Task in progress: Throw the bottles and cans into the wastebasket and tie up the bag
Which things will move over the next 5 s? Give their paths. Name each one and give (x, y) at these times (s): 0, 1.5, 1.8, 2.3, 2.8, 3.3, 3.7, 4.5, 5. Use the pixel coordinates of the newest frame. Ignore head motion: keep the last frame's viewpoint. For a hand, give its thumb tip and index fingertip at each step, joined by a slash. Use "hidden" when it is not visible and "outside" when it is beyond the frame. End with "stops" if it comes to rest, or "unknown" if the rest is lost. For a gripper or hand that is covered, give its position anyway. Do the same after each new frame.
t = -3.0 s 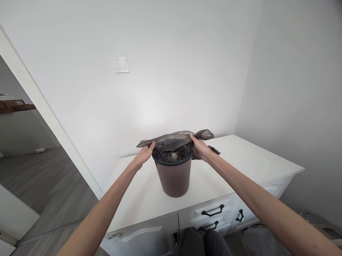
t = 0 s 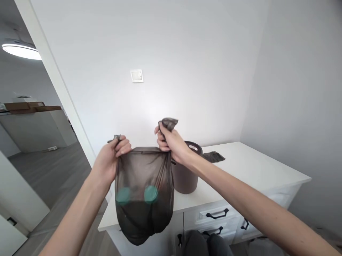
gray trash bag filled with cans and bottles: (145, 193) hidden (165, 190) (165, 192) (162, 199) (164, 201) (164, 204) outside (246, 176)
left hand: (122, 136)/(119, 135) (159, 176)/(154, 155) (161, 178)/(151, 162) (156, 175)/(158, 180) (153, 178)/(153, 182) (156, 161)/(163, 165) (149, 165)/(154, 165) (170, 183)/(175, 183) (159, 181)/(159, 184)

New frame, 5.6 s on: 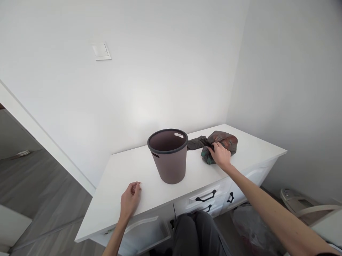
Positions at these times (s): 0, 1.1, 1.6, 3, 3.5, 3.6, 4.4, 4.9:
empty gray trash bag: (196, 143) (196, 143) (196, 141) (189, 186) (185, 185) (182, 183) (173, 179) (164, 193)
left hand: (140, 184)/(141, 185) (141, 183)/(142, 185) (142, 183)/(143, 186) (152, 191)/(155, 191) (167, 187)/(167, 190) (160, 185)/(158, 196) (133, 200)/(137, 195) (109, 201)/(110, 184)
right hand: (211, 147)/(213, 146) (189, 161)/(188, 156) (189, 155)/(189, 152) (197, 176)/(197, 174) (196, 169)/(194, 166) (196, 169)/(193, 162) (204, 183)/(209, 156) (211, 190)/(206, 166)

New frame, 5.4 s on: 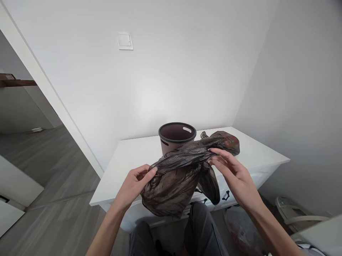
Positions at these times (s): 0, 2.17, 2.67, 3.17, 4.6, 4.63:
empty gray trash bag: (177, 178) (175, 116) (179, 138) (175, 139) (176, 143) (176, 143)
left hand: (157, 170)/(156, 181) (95, 68)/(108, 113) (131, 110)/(134, 124) (164, 137)/(171, 134) (146, 172)/(142, 164) (146, 173)/(142, 164)

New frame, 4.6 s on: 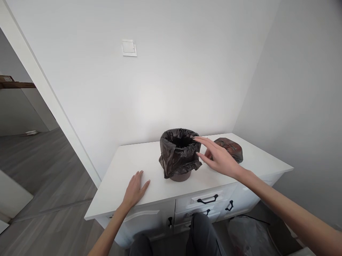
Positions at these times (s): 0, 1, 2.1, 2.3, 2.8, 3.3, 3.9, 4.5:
mauve plastic wastebasket: (181, 156) hidden (205, 136) stops
empty gray trash bag: (180, 151) hidden (205, 129) stops

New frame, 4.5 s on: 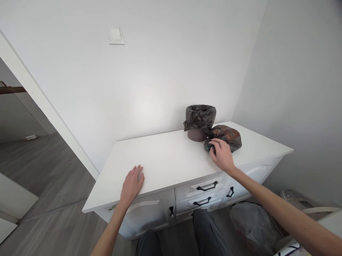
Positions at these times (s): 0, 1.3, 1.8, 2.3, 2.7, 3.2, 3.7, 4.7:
gray trash bag filled with cans and bottles: (224, 138) (212, 144) (177, 150) (175, 151) (176, 154) (175, 156) (173, 157) (176, 167)
left hand: (143, 174)/(143, 168) (143, 173)/(143, 168) (143, 173)/(143, 168) (164, 163)/(163, 152) (157, 156)/(156, 151) (161, 158)/(161, 152) (147, 167)/(143, 156) (159, 176)/(157, 178)
right hand: (209, 151)/(206, 144) (203, 157)/(199, 152) (173, 171)/(167, 162) (173, 175)/(166, 166) (189, 172)/(182, 163) (184, 172)/(179, 163) (198, 161)/(197, 155) (201, 157)/(199, 156)

